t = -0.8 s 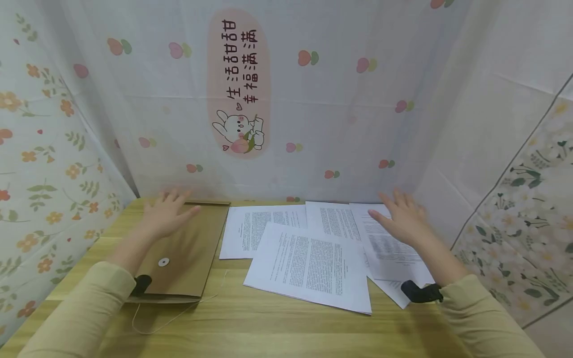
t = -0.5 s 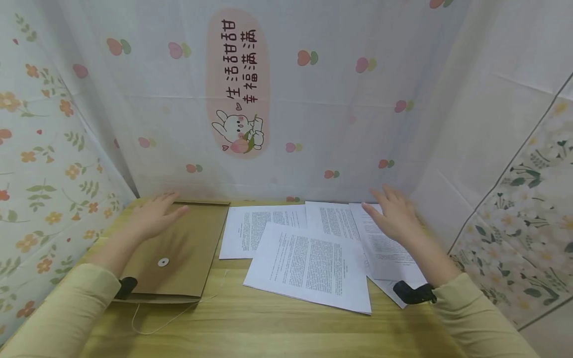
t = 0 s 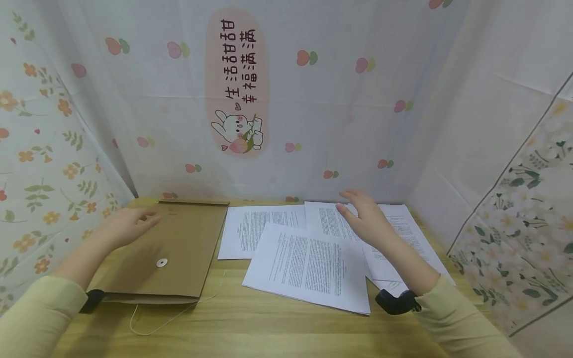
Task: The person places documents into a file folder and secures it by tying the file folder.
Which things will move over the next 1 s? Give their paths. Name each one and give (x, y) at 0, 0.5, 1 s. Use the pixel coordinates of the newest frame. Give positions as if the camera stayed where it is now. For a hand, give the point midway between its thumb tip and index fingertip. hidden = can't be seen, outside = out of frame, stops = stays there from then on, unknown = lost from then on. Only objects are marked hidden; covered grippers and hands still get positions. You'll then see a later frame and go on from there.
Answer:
left hand: (161, 216) (138, 228) (126, 233)
right hand: (342, 201) (307, 210) (271, 225)

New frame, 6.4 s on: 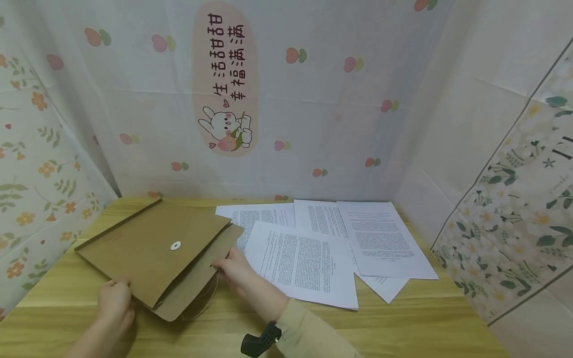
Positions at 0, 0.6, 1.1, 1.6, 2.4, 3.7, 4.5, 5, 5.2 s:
brown string-tie file folder: (156, 249) (161, 243) (163, 243) (165, 243) (164, 241) (161, 238) (160, 238) (160, 241) (161, 243)
left hand: (137, 276) (135, 277) (133, 279) (158, 263) (201, 254) (186, 262) (181, 265) (189, 271) (190, 277)
right hand: (213, 258) (219, 248) (224, 245) (229, 245) (227, 238) (220, 252) (217, 265) (219, 265) (222, 266)

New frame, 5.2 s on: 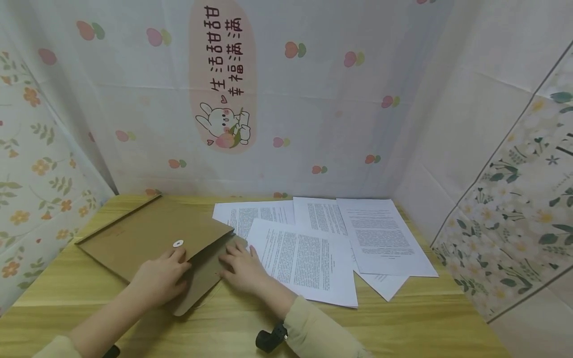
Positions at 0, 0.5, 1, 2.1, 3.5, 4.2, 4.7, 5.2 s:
bundle of printed white documents: (297, 259) (297, 259) (297, 259) (297, 259) (297, 259) (300, 264) (294, 234) (290, 222)
left hand: (188, 277) (196, 279) (211, 264) (239, 238) (250, 239) (258, 250) (248, 230) (242, 222)
right hand: (221, 265) (230, 263) (249, 252) (345, 234) (355, 249) (351, 250) (354, 241) (352, 239)

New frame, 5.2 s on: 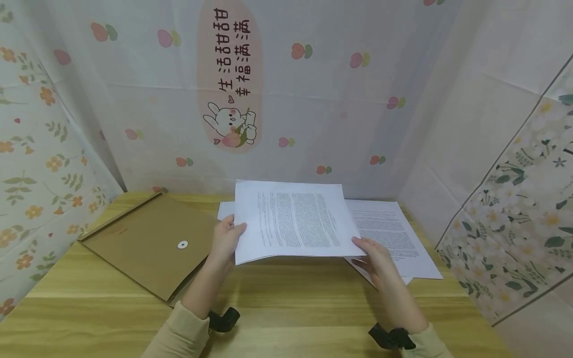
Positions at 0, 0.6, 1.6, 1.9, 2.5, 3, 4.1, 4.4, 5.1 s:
bundle of printed white documents: (295, 221) (298, 218) (305, 264) (301, 262) (297, 257) (282, 226) (279, 228) (277, 239) (278, 258)
left hand: (248, 220) (259, 221) (271, 248) (275, 252) (270, 242) (252, 222) (213, 220) (210, 225) (201, 259)
right hand: (356, 239) (350, 228) (339, 230) (338, 224) (347, 222) (321, 242) (329, 258) (325, 263) (327, 274)

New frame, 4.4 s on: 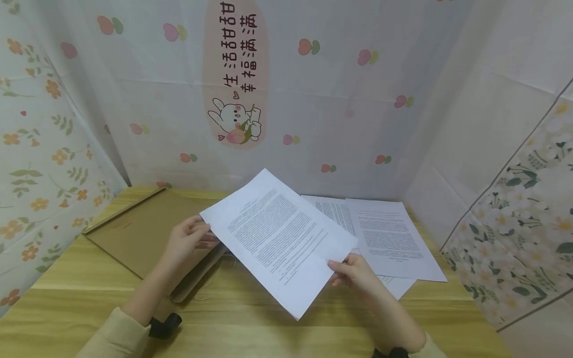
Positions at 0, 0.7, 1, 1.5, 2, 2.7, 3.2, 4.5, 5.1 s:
bundle of printed white documents: (280, 238) (281, 257) (278, 263) (276, 272) (273, 273) (262, 279) (246, 268) (216, 257) (209, 251)
left hand: (213, 222) (204, 255) (198, 266) (188, 265) (195, 267) (194, 267) (195, 269) stops
right hand: (329, 263) (330, 274) (330, 277) (330, 282) (328, 286) (318, 287) (298, 277) (246, 256) (230, 248)

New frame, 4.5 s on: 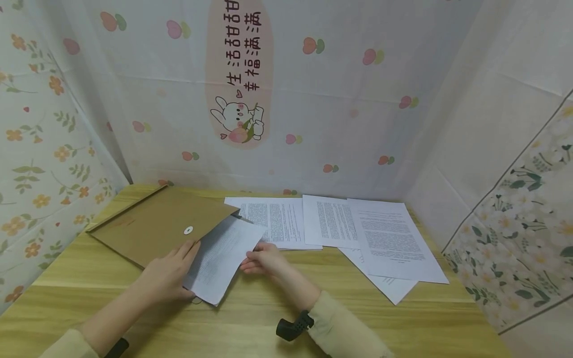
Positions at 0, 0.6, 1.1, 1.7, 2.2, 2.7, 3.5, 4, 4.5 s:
bundle of printed white documents: (218, 257) (211, 250) (208, 247) (209, 245) (209, 243) (217, 242) hidden hidden hidden
left hand: (198, 270) (199, 270) (199, 270) (199, 270) (198, 270) (204, 271) (248, 250) (286, 238) (317, 234)
right hand: (247, 256) (231, 247) (225, 245) (226, 242) (221, 242) (231, 242) (289, 227) (339, 217) (387, 219)

